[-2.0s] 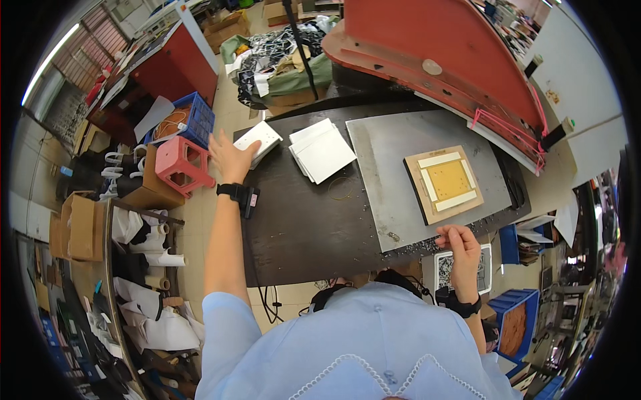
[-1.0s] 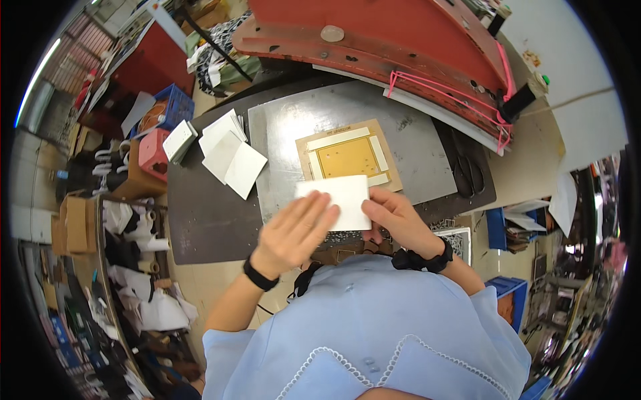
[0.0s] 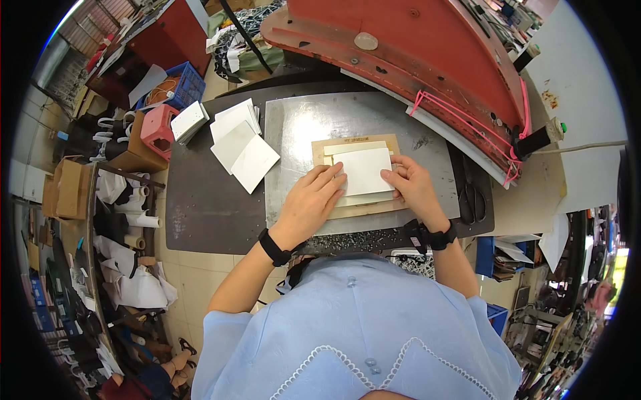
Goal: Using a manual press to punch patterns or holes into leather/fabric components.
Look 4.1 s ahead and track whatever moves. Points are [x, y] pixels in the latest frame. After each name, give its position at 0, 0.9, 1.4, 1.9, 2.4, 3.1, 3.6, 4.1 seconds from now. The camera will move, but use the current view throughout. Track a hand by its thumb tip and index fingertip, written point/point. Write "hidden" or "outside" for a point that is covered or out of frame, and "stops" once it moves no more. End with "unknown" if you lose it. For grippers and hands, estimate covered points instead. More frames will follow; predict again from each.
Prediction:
red press swing head: [416, 60] [416, 60] [416, 60] [416, 60] [419, 59] [412, 103] [364, 117] [352, 128]
left hand: [340, 192]/[344, 176] [339, 193]/[340, 172] [333, 191]/[335, 170] [313, 179]/[308, 157] [303, 218]/[310, 210] [382, 286]/[400, 246] [186, 269]/[251, 204] [217, 249]/[245, 231]
right hand: [383, 172]/[384, 164] [378, 177]/[385, 160] [376, 199]/[379, 178] [391, 194]/[408, 163] [528, 121]/[537, 118] [535, 203]/[541, 176] [559, 175]/[544, 141] [532, 179]/[511, 173]

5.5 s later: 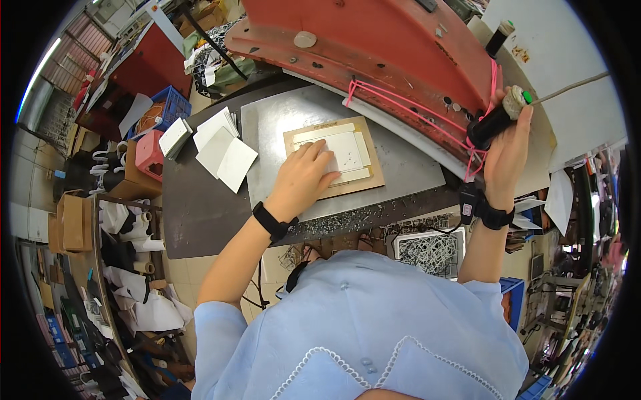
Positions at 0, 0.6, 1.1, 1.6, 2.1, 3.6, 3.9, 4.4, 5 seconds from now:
red press swing head: [381, 60] [374, 44] [374, 44] [374, 44] [374, 44] [374, 44] [374, 44] [374, 44] [381, 40]
white rectangular sheet: [335, 155] [320, 135] [189, 203] [186, 212] stops
white rectangular sheet: [236, 165] [236, 165] [236, 165] [232, 152] [313, 178] [330, 153] [331, 153] [329, 153] [322, 159]
thin white trim strip: hidden hidden [322, 172] [424, 210] [419, 214] hidden hidden hidden hidden
left hand: [333, 173]/[330, 157] [310, 153]/[308, 138] [196, 202]/[181, 187] [228, 178]/[226, 159] [281, 200]/[296, 185] [314, 176]/[313, 158] [314, 178]/[311, 160] [309, 175]/[304, 153] [297, 214]/[302, 204]
right hand: [525, 110]/[507, 92] [349, 169]/[348, 152] [344, 167]/[345, 163] [450, 221]/[449, 218] [439, 220]/[439, 219] [358, 159]/[361, 158] [359, 166]/[366, 155] [354, 169]/[348, 150] [493, 83]/[505, 75]

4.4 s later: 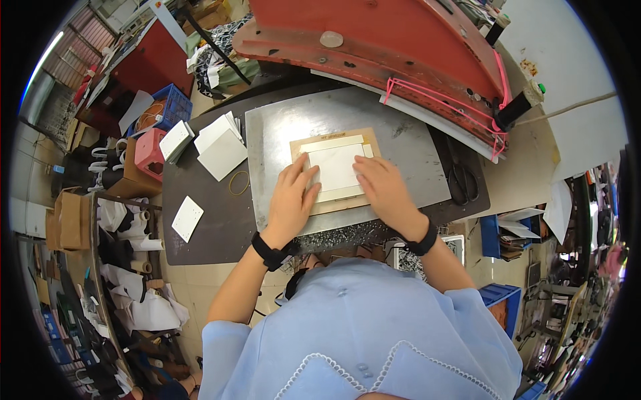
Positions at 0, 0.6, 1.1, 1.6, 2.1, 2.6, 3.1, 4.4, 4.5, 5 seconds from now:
red press swing head: [386, 50] [390, 48] [395, 87] [348, 116] [323, 124] [325, 128] [374, 104] [386, 53] stops
white rectangular sheet: [338, 167] [333, 177] [333, 177] [333, 177] [333, 177] [333, 177] [333, 177] [346, 165] [345, 166] [248, 129]
left hand: [315, 187]/[311, 164] [303, 228]/[308, 218] [361, 250]/[372, 222] [192, 278]/[275, 223] [182, 253]/[215, 234] [162, 272]/[220, 237] [398, 282]/[403, 197] [341, 184]/[337, 153] [339, 185]/[338, 156] [248, 154]/[243, 135]
right hand: [361, 182]/[356, 163] [502, 99]/[514, 91] [503, 189]/[503, 165] [546, 141]/[532, 105] [510, 155]/[487, 147] [524, 151]/[494, 120] [550, 139]/[545, 117] [373, 185]/[374, 171] [370, 183]/[373, 168] [355, 189]/[356, 183]

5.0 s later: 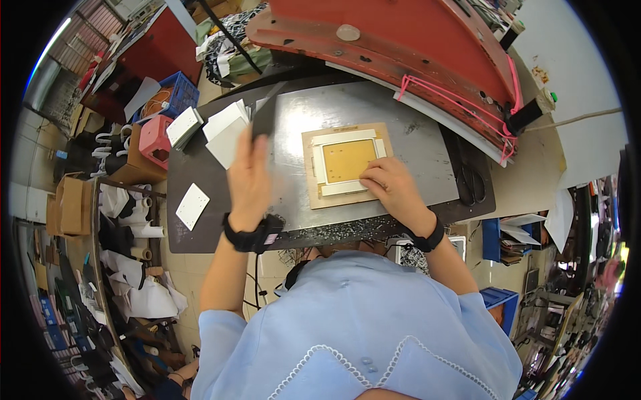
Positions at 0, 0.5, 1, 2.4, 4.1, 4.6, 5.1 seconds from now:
red press swing head: [401, 50] [401, 50] [401, 50] [401, 50] [406, 47] [402, 92] [359, 110]
white rectangular sheet: [263, 115] hidden hidden [189, 205] stops
white rectangular sheet: [225, 143] [225, 143] [219, 143] [352, 159] [349, 181] stops
thin white trim strip: [351, 181] [346, 173] [465, 258] hidden hidden hidden hidden
left hand: [262, 140]/[257, 120] [222, 178]/[203, 155] [200, 145]/[198, 143] [333, 180]/[330, 157] [309, 216]/[313, 208] [351, 254]/[358, 229] [191, 282]/[267, 211]
right hand: [366, 183]/[367, 177] [385, 177]/[386, 172] [468, 272]/[468, 270] [375, 158]/[379, 161] [520, 103]/[534, 99] [550, 171]/[543, 143] [561, 139]/[537, 108]

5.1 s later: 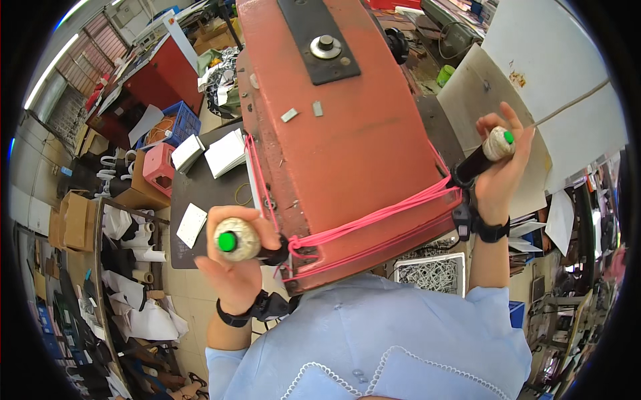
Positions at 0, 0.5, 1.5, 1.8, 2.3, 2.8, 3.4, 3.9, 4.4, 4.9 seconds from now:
red press swing head: [339, 135] [323, 148] [369, 119] [384, 100] [381, 77] stops
white rectangular sheet: [319, 188] [319, 188] [319, 188] [319, 188] [341, 174] [218, 152] [181, 225] stops
white rectangular sheet: [225, 152] [225, 152] [225, 152] [225, 152] [225, 152] [225, 152] [228, 152] [221, 145] [337, 207] [335, 179]
thin white trim strip: hidden hidden hidden hidden hidden [343, 197] [349, 184] hidden hidden hidden
left hand: [188, 260]/[253, 214] [196, 241]/[227, 226] [382, 293]/[388, 220] [348, 227]/[348, 209] [336, 194]/[344, 178] [217, 178]/[211, 162] [232, 175]/[220, 158] [229, 163]/[214, 148] [331, 231]/[323, 197] [313, 201]/[312, 183]
right hand: [526, 129]/[500, 106] [485, 155]/[466, 154] [504, 140]/[498, 118] [518, 152]/[477, 137] [414, 179]/[413, 163] [356, 200]/[356, 195] [382, 199]/[383, 196] [458, 269]/[460, 265] [364, 206]/[362, 206] [359, 177]/[360, 181]

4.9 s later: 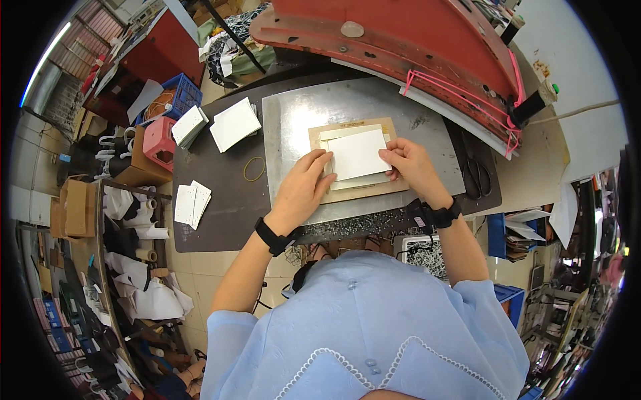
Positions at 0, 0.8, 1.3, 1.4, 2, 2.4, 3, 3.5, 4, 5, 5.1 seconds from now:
red press swing head: [403, 48] [403, 48] [403, 48] [403, 48] [404, 43] [412, 53] [376, 106] [349, 112] [348, 118] [409, 67] [414, 66]
left hand: [332, 177]/[330, 157] [333, 176]/[332, 156] [333, 176]/[330, 152] [333, 185]/[324, 152] [340, 196]/[320, 154] [357, 212]/[353, 172] [356, 270]/[354, 150] [199, 234]/[242, 206] [196, 242]/[254, 221] outside outside
right hand: [381, 152]/[382, 156] [381, 162]/[379, 148] [382, 164]/[381, 146] [443, 134]/[458, 111] [521, 95]/[529, 88] [500, 155]/[525, 129] [564, 112]/[549, 86] [536, 136]/[518, 122] [536, 140]/[511, 113] [556, 136]/[526, 114] [559, 132]/[530, 109]

